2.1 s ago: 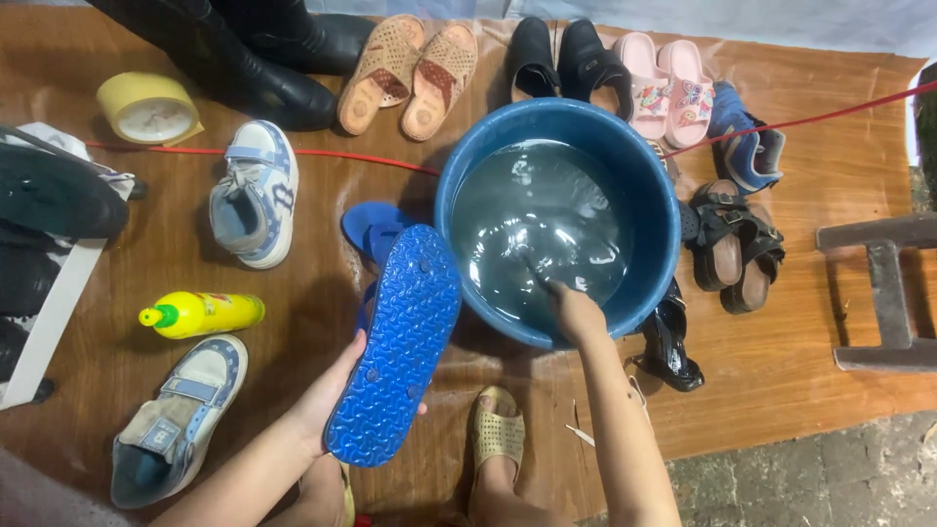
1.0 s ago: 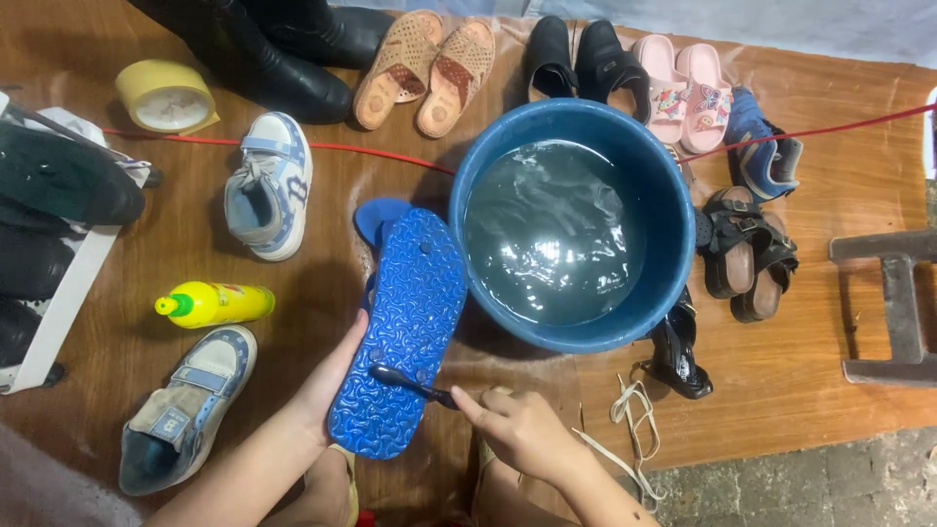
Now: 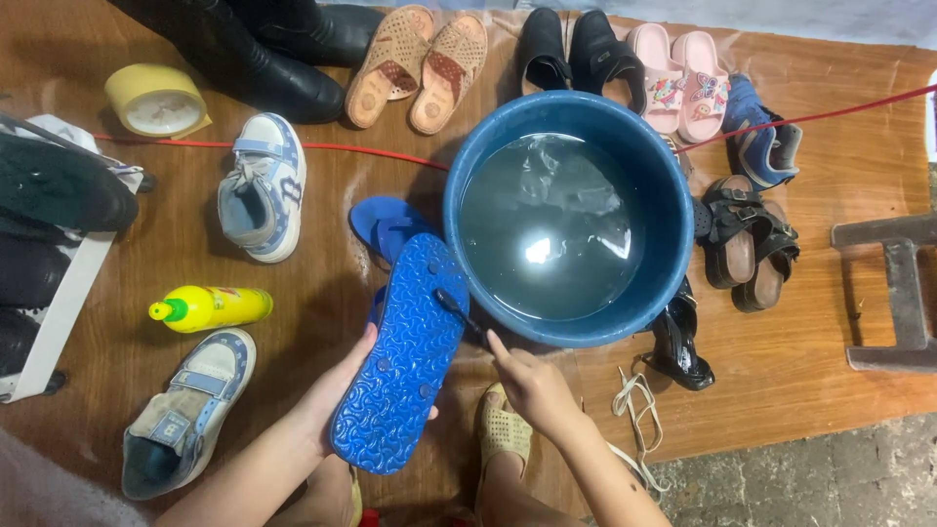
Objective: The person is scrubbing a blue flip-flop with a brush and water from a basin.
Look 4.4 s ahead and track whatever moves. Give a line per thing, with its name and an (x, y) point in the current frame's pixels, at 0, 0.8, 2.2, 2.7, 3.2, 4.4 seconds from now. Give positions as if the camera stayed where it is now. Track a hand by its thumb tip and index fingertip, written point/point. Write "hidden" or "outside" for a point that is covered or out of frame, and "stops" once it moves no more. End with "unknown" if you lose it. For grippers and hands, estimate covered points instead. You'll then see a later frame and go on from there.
blue flip-flop: (403, 353) (403, 346) (426, 359) (428, 371) (428, 369) (406, 352)
black toothbrush: (467, 318) (475, 357) (489, 319) (527, 295) (504, 304) (446, 335)
left hand: (368, 319)/(417, 333) (357, 319)/(412, 335) (395, 330)/(435, 344) (395, 343)/(432, 355) (392, 341)/(431, 361) (368, 328)/(412, 345)
right hand: (504, 374)/(490, 334) (512, 374)/(496, 353) (533, 355)/(521, 322) (551, 346)/(547, 309) (535, 357)/(530, 314) (491, 364)/(477, 333)

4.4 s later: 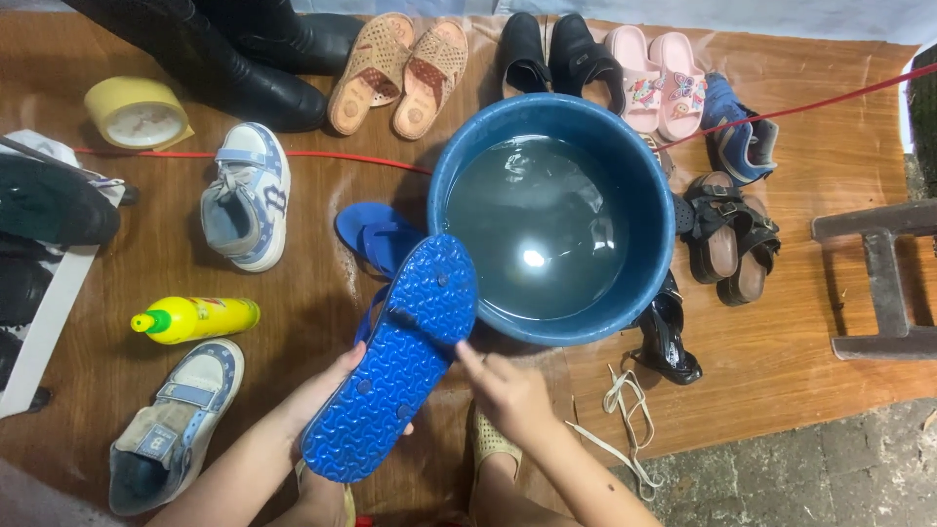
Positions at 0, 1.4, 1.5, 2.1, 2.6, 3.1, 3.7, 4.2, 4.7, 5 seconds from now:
blue flip-flop: (397, 357) (391, 328) (390, 327) (377, 306) (369, 300) (370, 300) (373, 305) (373, 307) (371, 306) (366, 301)
black toothbrush: (436, 338) (390, 426) (404, 424) (424, 400) (426, 389) (425, 384) (409, 403) (421, 398) (409, 399) (412, 396)
left hand: (358, 334)/(403, 350) (349, 312)/(406, 322) (345, 309)/(403, 315) (336, 290)/(385, 289) (328, 284)/(370, 283) (328, 285)/(368, 283) (333, 289)/(372, 288) (334, 291)/(374, 292) (334, 294)/(371, 295) (327, 294)/(364, 294)
right hand: (482, 366)/(467, 335) (456, 428)/(429, 413) (467, 427)/(438, 411) (487, 413)/(454, 391) (492, 408)/(458, 384) (482, 406)/(456, 380) (473, 417)/(445, 394) (487, 411)/(455, 387) (476, 414)/(442, 390) (479, 411)/(445, 388)

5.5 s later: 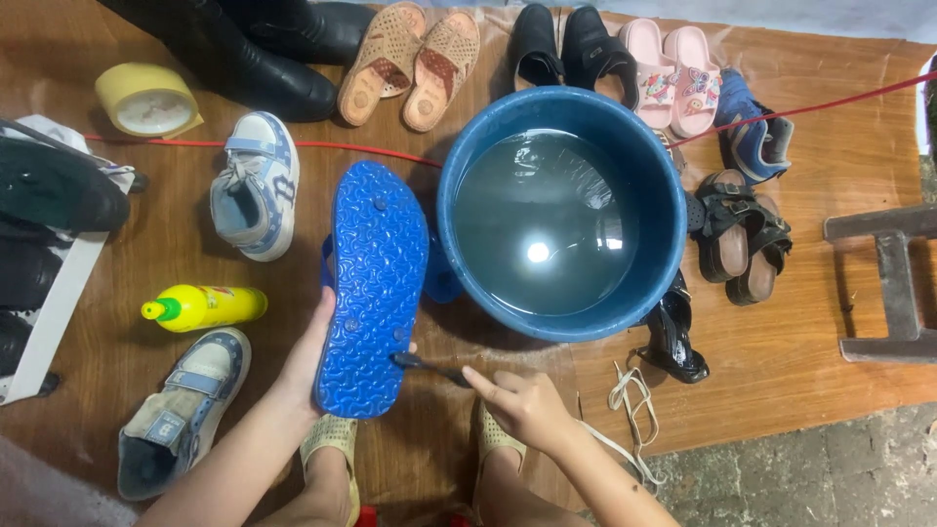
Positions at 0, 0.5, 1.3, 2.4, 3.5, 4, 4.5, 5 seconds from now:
blue flip-flop: (373, 290) (375, 290) (371, 293) (383, 311) (382, 307) (390, 313) stops
black toothbrush: (439, 370) (440, 366) (436, 363) (416, 360) (397, 368) (400, 376) (401, 417) (406, 384)
left hand: (324, 287)/(369, 284) (329, 293)/(370, 288) (327, 291)/(371, 287) (340, 304)/(378, 301) (340, 294)/(386, 294) (356, 301)/(393, 303) stops
right hand: (487, 390)/(467, 365) (486, 388)/(467, 364) (483, 389)/(462, 363) (469, 392)/(447, 364) (454, 393)/(432, 366) (460, 399)/(435, 370) (465, 420)/(434, 403) (463, 401)/(440, 379)

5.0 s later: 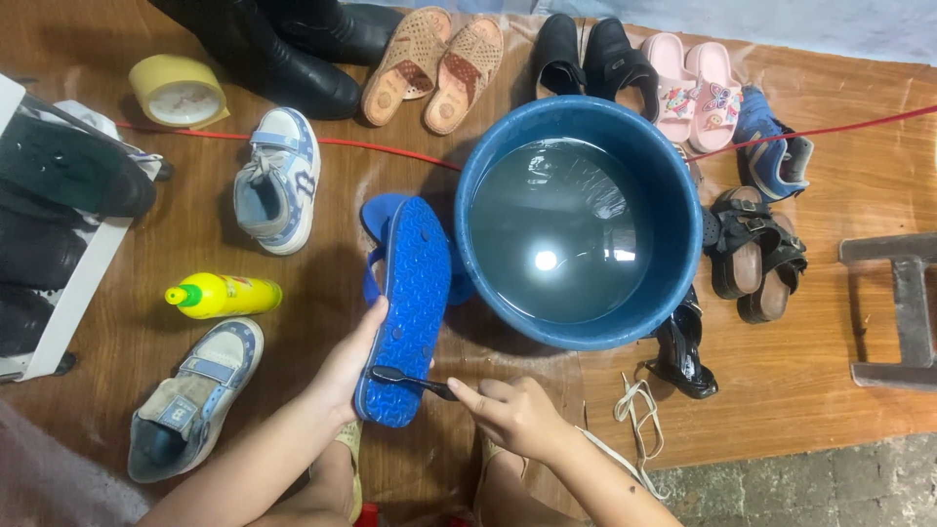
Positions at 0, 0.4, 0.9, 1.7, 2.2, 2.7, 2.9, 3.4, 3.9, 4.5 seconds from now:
blue flip-flop: (406, 310) (372, 292) (360, 282) (353, 276) (312, 255) (317, 261) (321, 259) (349, 264) (319, 260) (327, 267)
black toothbrush: (419, 384) (419, 389) (425, 397) (439, 385) (415, 383) (398, 394) (424, 387) (420, 380) (414, 396) (424, 399)
left hand: (378, 297)/(405, 309) (367, 297)/(372, 293) (364, 293)/(357, 286) (320, 280)/(339, 271) (285, 285)/(327, 240) (293, 290)/(333, 254) (292, 292)/(336, 254) (309, 296)/(365, 261) (286, 296)/(334, 252) (295, 295)/(339, 257)
right hand: (473, 404)/(453, 380) (476, 409)/(455, 384) (479, 412)/(456, 390) (487, 406)/(466, 382) (464, 403)/(445, 379) (450, 413)/(429, 386) (474, 404)/(454, 382) (469, 405)/(448, 380) (465, 419)/(440, 397) (472, 416)/(449, 395)

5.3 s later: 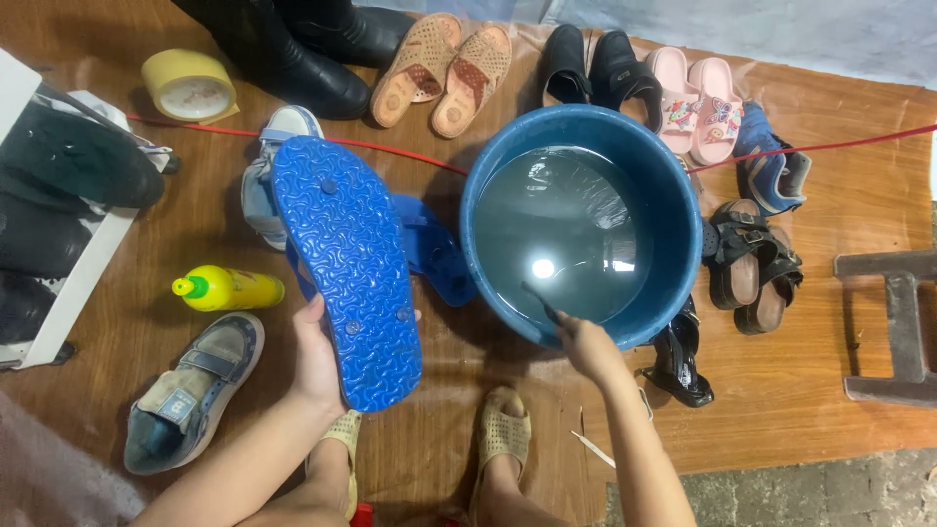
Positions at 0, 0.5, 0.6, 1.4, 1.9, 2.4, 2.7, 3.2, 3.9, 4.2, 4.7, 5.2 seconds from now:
blue flip-flop: (350, 271) (358, 276) (359, 274) (306, 233) (336, 257) (383, 281) (386, 287) (390, 299) (402, 304) (413, 312) (432, 336) (433, 327)
black toothbrush: (543, 303) (572, 297) (558, 307) (441, 358) (510, 359) (570, 292) (562, 284) (522, 317) (462, 370) (478, 338) (514, 294) (453, 401)
left hand: (311, 274)/(365, 267) (316, 276)/(371, 268) (318, 273)/(373, 265) (298, 267)/(321, 227) (307, 275)/(347, 240) (334, 269)/(392, 270) (337, 270)/(393, 277) (351, 285)/(394, 280) (368, 291)/(424, 285) (375, 294)/(432, 291) (403, 305)/(462, 316) (403, 307)/(449, 305)
right hand: (561, 331)/(555, 314) (572, 316)/(568, 309) (571, 315)/(560, 309) (485, 413)/(466, 371) (533, 383)/(527, 359) (578, 315)/(570, 299) (579, 313)/(572, 311) (549, 360)/(534, 320) (511, 408)/(491, 372) (526, 380)/(506, 345) (554, 347)/(539, 308) (510, 420)/(493, 392)

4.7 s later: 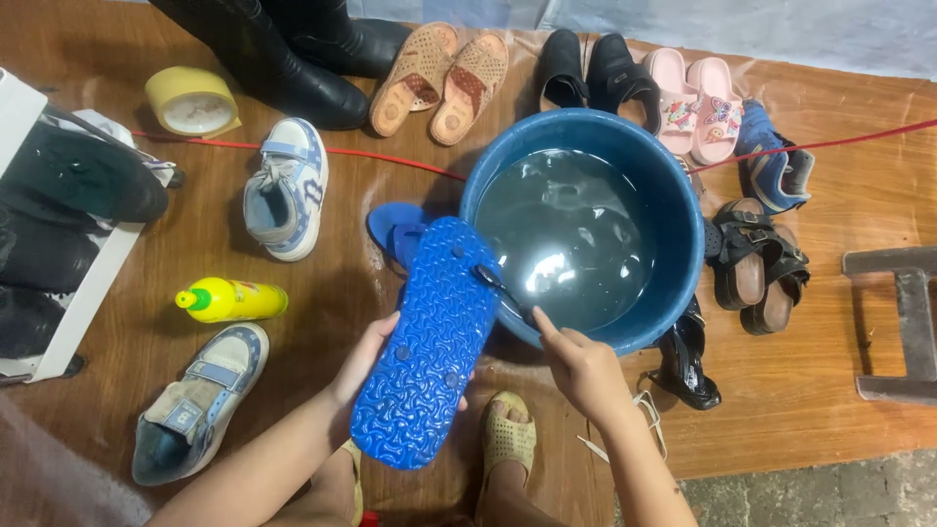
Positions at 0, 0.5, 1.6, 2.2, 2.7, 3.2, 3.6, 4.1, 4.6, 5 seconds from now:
blue flip-flop: (429, 341) (430, 332) (444, 336) (439, 330) (438, 326) (434, 322) (428, 316) (431, 319) (424, 309) (427, 312)
black toothbrush: (511, 297) (451, 405) (470, 359) (447, 393) (461, 384) (451, 390) (462, 379) (454, 380) (451, 387) (466, 363)
left hand: (399, 310)/(459, 320) (399, 312)/(446, 309) (411, 333)/(462, 331) (403, 328)/(456, 312) (398, 327)/(455, 317) (403, 328)/(447, 323) (392, 317)/(441, 313) (403, 323)/(443, 315) (394, 313)/(437, 306) (398, 318)/(436, 315)
right hand: (553, 350)/(536, 311) (509, 423)/(490, 395) (514, 398)/(505, 364) (504, 424)/(484, 395) (514, 410)/(496, 384) (513, 422)/(488, 389) (517, 414)/(498, 380) (505, 419)/(486, 383) (515, 418)/(489, 387) (511, 406)/(497, 370)

